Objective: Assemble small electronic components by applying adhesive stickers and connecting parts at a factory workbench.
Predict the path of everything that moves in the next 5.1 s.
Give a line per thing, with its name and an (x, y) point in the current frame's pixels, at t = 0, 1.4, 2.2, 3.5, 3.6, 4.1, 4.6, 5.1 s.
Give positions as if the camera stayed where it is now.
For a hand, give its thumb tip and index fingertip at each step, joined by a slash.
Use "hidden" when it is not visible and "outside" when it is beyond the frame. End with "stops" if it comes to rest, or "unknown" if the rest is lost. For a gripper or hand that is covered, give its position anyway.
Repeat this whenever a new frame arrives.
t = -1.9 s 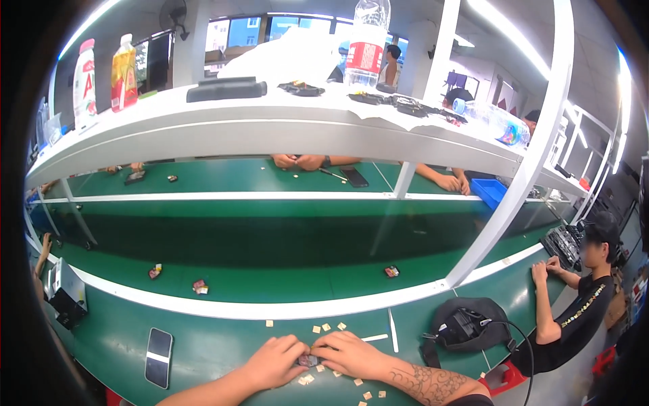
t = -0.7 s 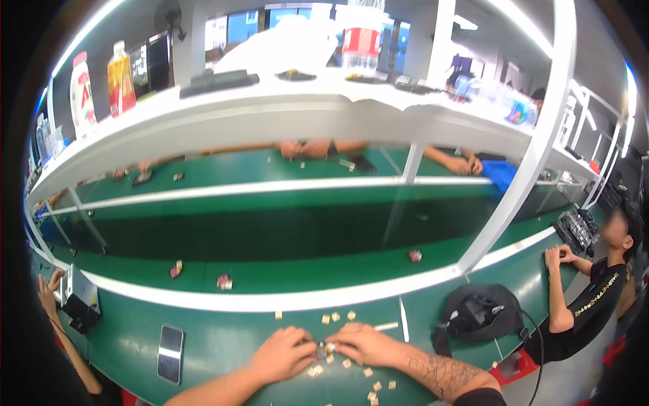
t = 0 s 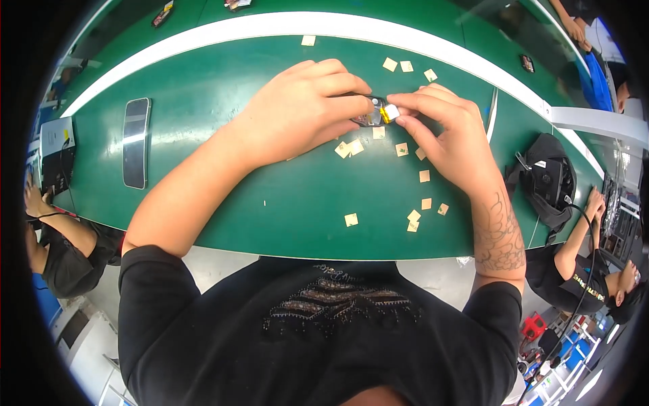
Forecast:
left hand: (348, 125)/(365, 107) (352, 122)/(377, 89) (355, 123)/(376, 95) (358, 131)/(372, 96) (358, 131)/(372, 96) (357, 131)/(373, 99) (351, 132)/(370, 110) (355, 134)/(388, 95)
right hand: (401, 117)/(393, 100) (388, 115)/(383, 97) (386, 118)/(382, 103) (389, 132)/(387, 96) (388, 133)/(388, 94) (384, 144)/(390, 89) (406, 110)/(398, 83) (388, 116)/(388, 106)

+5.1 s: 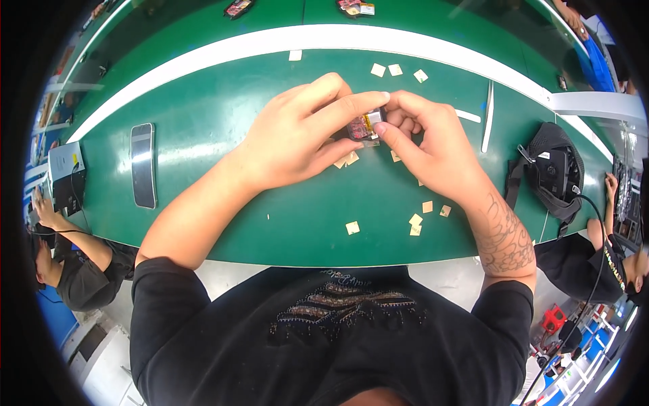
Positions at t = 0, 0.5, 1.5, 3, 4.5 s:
small black electronic module with red board and battery: (366, 125) (353, 123) (331, 28) (472, 28) (472, 28)
small black electronic module with red board and battery: (353, 7) (353, 7) (353, 7) (351, 93) (355, 105)
metal tweezers: (465, 115) (465, 115) (420, 103) (386, 104) (397, 121)
left hand: (350, 147)/(377, 105) (353, 132)/(362, 117) (310, 43)/(312, 32) (347, 116)/(356, 77) (343, 126)/(361, 80)
right hand: (381, 127)/(380, 116) (371, 127)/(375, 126) (416, 105)/(422, 86) (400, 111)/(389, 101) (385, 120)/(373, 99)

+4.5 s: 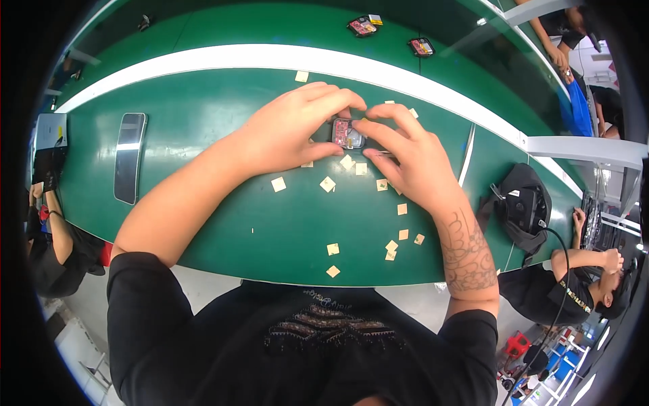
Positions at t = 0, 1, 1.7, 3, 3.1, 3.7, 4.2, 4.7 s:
small black electronic module with red board and battery: (348, 133) (354, 142) (355, 141) (348, 150) (348, 150) (357, 145) (362, 150) (359, 143)
metal tweezers: (385, 153) (403, 145) (385, 156) hidden hidden hidden hidden hidden
left hand: (333, 151)/(359, 110) (333, 154)/(346, 141) (336, 157)/(344, 143) (342, 157)/(352, 134) (344, 156)/(354, 133) (342, 158)/(352, 144) (353, 148)/(361, 129) (349, 146)/(350, 134)
right hand: (373, 150)/(366, 130) (378, 149)/(368, 130) (367, 149)/(362, 130) (367, 142)/(366, 136) (367, 141)/(366, 135) (376, 137)/(378, 130) (363, 141)/(365, 140) (359, 141)/(362, 139)

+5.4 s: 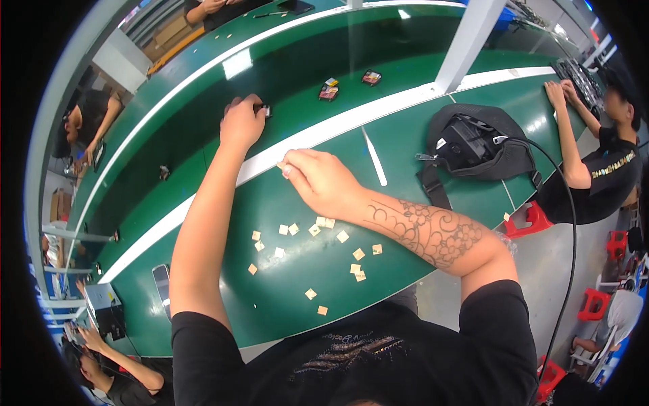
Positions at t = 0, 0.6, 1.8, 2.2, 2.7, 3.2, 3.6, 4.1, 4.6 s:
small black electronic module with red board and battery: (329, 91) (329, 105) (296, 211) (296, 211) (295, 214) stops
left hand: (262, 108)/(258, 102) (333, 116)/(327, 84) (289, 228)/(287, 196) (289, 229)/(284, 200) (291, 231)/(282, 199) (290, 233)/(283, 199) stops
right hand: (285, 171)/(286, 169) (288, 186)/(282, 186) (312, 211)/(310, 208) (308, 211)/(306, 206) (310, 212)/(306, 207) (317, 215)/(306, 210) (316, 215)/(309, 211) stops

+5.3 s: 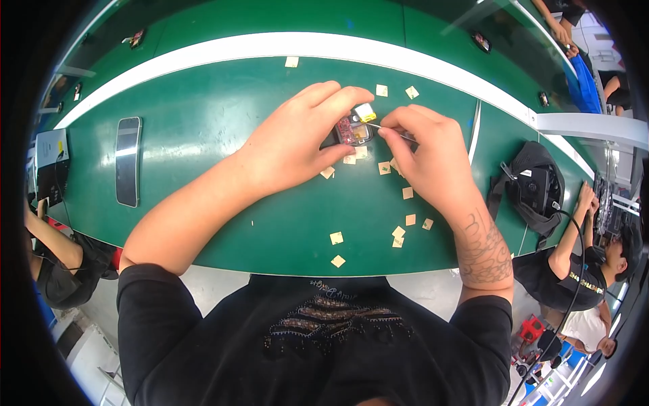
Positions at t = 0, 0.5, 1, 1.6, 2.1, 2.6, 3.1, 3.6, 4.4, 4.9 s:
metal tweezers: (398, 134) (374, 136) (373, 136) (372, 137) (372, 136) (381, 129) (391, 121) (418, 107) (386, 130) (391, 131)
left hand: (345, 149)/(369, 99) (345, 149)/(371, 100) (342, 146)/(371, 99) (347, 147)/(382, 96) (349, 150)/(385, 91) (348, 150)/(388, 90) (345, 148)/(381, 86) (338, 138)/(374, 81) (334, 150)/(352, 121) (343, 148)/(351, 133)
right hand: (383, 132)/(385, 128) (382, 148)/(385, 137) (386, 150)/(387, 143) (387, 149)/(387, 139) (385, 151)/(387, 143) (386, 147)/(384, 140) (396, 128)/(396, 122) (403, 105)/(407, 103) (370, 137)/(369, 122) (387, 141)/(378, 122)

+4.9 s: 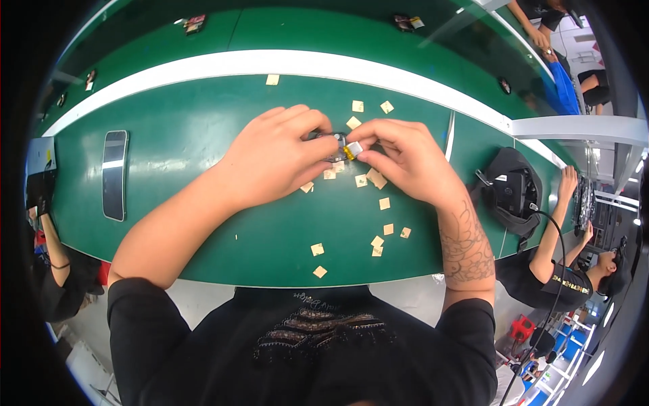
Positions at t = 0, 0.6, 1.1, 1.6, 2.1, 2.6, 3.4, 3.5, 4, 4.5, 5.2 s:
small black electronic module with red board and battery: (339, 148) (334, 144) (330, 142) (330, 149) (324, 149) (325, 148) (326, 146) (328, 147) (327, 148) (328, 149) (329, 141)
metal tweezers: (365, 145) (371, 146) (367, 146) (362, 146) (358, 146) (360, 143) (363, 141) (364, 142) (362, 143) (362, 142) (376, 136)
left hand: (319, 163)/(326, 148) (316, 165)/(325, 149) (314, 160)/(325, 145) (314, 161)/(319, 145) (312, 159)/(314, 141) (313, 160)/(310, 143) (315, 157)/(314, 138) (316, 155)/(315, 138) (315, 157)/(314, 142) (320, 157)/(317, 142) (318, 164)/(333, 144)
right hand: (361, 155)/(352, 137) (356, 151)/(348, 134) (347, 150)/(341, 134) (342, 153)/(335, 136) (339, 149)/(333, 135) (339, 146)/(335, 130) (341, 146)/(336, 132) (344, 146)/(337, 132) (345, 144)/(336, 133) (344, 142)/(338, 136) (357, 136)/(358, 122)

